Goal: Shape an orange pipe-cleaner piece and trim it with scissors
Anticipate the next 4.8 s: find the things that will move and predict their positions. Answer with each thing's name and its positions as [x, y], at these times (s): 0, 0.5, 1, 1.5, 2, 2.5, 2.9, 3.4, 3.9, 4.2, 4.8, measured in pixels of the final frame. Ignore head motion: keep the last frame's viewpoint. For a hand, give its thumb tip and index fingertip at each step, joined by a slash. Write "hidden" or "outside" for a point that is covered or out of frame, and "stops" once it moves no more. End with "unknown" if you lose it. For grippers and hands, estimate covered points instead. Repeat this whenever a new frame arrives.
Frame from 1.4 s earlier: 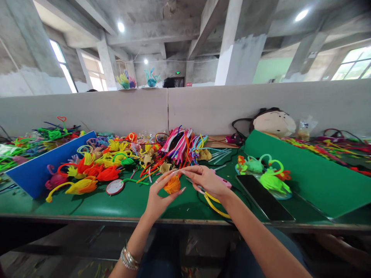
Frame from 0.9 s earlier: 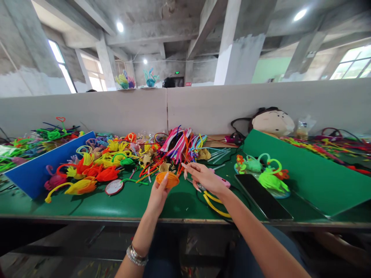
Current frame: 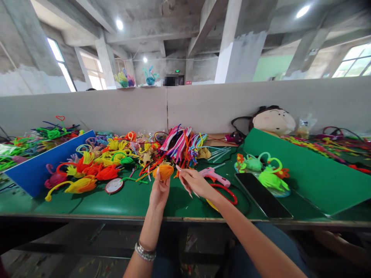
orange pipe-cleaner swan body: [165, 171] [163, 171] [164, 171] [164, 171] [168, 175] [167, 176] [167, 175] [169, 177] [173, 178] stops
left hand: [157, 171]/[160, 167] [155, 172]/[161, 167] [159, 173]/[162, 169] [166, 176]/[159, 168] [172, 184]/[164, 169] [170, 185]/[162, 171] [170, 184]/[163, 170] [172, 186]/[165, 172] [174, 187]/[169, 173] [178, 188]/[173, 174] [177, 187]/[171, 175]
right hand: [178, 171]/[182, 183] [173, 175]/[171, 177] [173, 175]/[172, 179] [178, 171]/[176, 178] [176, 177]/[178, 185] [176, 179]/[177, 187] [176, 179]/[176, 187] [177, 177]/[176, 185] [181, 177]/[179, 181] [184, 176]/[183, 178] [183, 178]/[181, 177]

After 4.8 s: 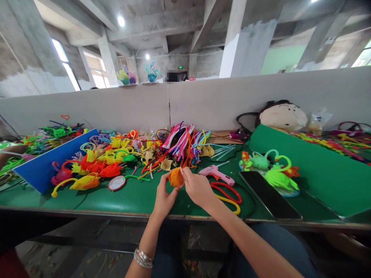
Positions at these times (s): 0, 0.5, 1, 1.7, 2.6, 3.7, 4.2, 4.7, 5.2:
orange pipe-cleaner swan body: [176, 178] [175, 178] [174, 179] [175, 180] [174, 181] [174, 182] [168, 180] [148, 179] [147, 178]
left hand: [178, 185]/[172, 173] [177, 186]/[173, 173] [176, 186]/[172, 174] [178, 188]/[174, 175] [179, 188]/[173, 176] [177, 190]/[172, 177] [172, 186]/[166, 176] [144, 178]/[148, 173] [144, 179]/[146, 174]
right hand: [184, 176]/[183, 175] [185, 177]/[183, 176] [183, 175]/[183, 176] [182, 175]/[183, 176] [184, 178]/[181, 175] [184, 178]/[181, 176] [182, 181]/[179, 179] [166, 176]/[165, 170] [143, 165]/[140, 160]

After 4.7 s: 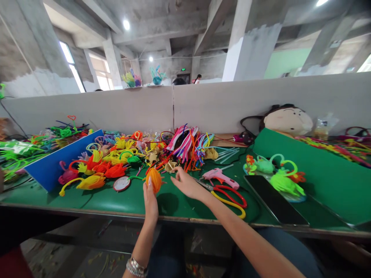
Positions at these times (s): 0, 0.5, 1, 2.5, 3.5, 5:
orange pipe-cleaner swan body: [154, 181] [152, 180] [163, 182] [173, 183] [177, 190] [177, 189]
orange pipe-cleaner stem: hidden hidden hidden hidden [183, 169] [182, 130]
left hand: [149, 180]/[153, 174] [150, 180]/[151, 176] [161, 182]/[163, 176] [171, 185]/[169, 176] [174, 189]/[173, 179] [173, 188]/[174, 182]
right hand: [171, 178]/[170, 172] [147, 167]/[144, 162] [165, 170]/[161, 174] [194, 189]/[188, 183] [190, 172]/[186, 166] [178, 135]/[175, 140]

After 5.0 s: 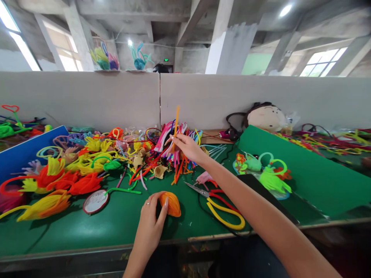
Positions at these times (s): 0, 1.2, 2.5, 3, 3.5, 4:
orange pipe-cleaner swan body: [170, 203] [171, 204] [168, 211] [170, 203] [171, 203] [165, 205]
orange pipe-cleaner stem: [176, 129] [178, 193] [178, 191] [172, 192] [169, 190] [183, 184]
left hand: [165, 203]/[165, 194] [162, 193]/[164, 190] [180, 214]/[163, 200] [181, 210]/[171, 191] [177, 210]/[171, 190] [173, 203]/[173, 196]
right hand: [171, 137]/[167, 142] [190, 197]/[188, 199] [185, 192]/[182, 196] [181, 204]/[179, 199] [182, 203]/[181, 202] [195, 186]/[194, 194]

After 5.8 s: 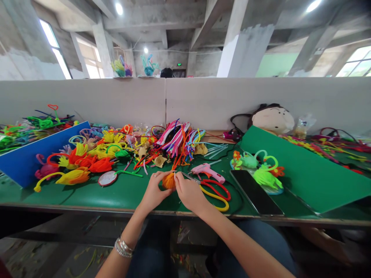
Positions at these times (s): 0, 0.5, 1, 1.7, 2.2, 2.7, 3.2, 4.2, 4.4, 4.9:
orange pipe-cleaner swan body: [169, 181] [167, 179] [167, 181] [162, 186] [163, 190] [163, 188] [164, 190] [147, 175] stops
orange pipe-cleaner stem: [173, 168] [167, 170] [168, 174] [162, 174] [168, 181] [174, 189] [169, 179] [161, 161] stops
left hand: [172, 188]/[173, 171] [169, 186]/[168, 171] [170, 184]/[170, 173] [162, 190]/[170, 183] [165, 196]/[171, 187] [168, 193]/[168, 178] [168, 196]/[171, 186] [152, 174]/[150, 169] [150, 175]/[149, 171] [154, 175]/[153, 171]
right hand: [176, 178]/[176, 179] [175, 180]/[176, 182] [173, 184]/[174, 184] [170, 186]/[172, 179] [169, 196]/[173, 189] [174, 190]/[172, 182] [175, 192]/[176, 190] [162, 211]/[161, 186] [161, 228]/[151, 204] [161, 237]/[151, 210]

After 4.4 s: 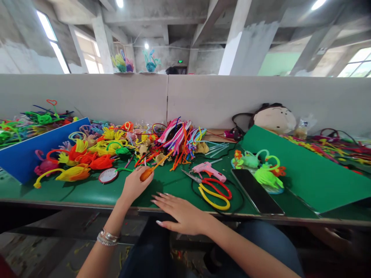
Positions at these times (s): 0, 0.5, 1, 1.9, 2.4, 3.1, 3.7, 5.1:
orange pipe-cleaner swan body: [147, 174] [149, 173] [149, 173] [160, 180] [168, 182] [167, 185] stops
orange pipe-cleaner stem: [162, 161] [165, 160] [166, 161] [180, 165] [188, 176] hidden hidden [178, 186]
left hand: [152, 173]/[151, 169] [156, 173]/[154, 169] [157, 173]/[155, 169] [166, 181]/[166, 176] [171, 182]/[173, 177] [172, 187]/[173, 180] [171, 186]/[174, 180] [170, 187]/[173, 183]
right hand: [163, 227]/[153, 203] [163, 236]/[153, 208] [154, 243]/[143, 220] [150, 269]/[141, 244] [153, 233]/[157, 238] [174, 181]/[174, 185] [176, 178]/[178, 184] [175, 191]/[175, 184]

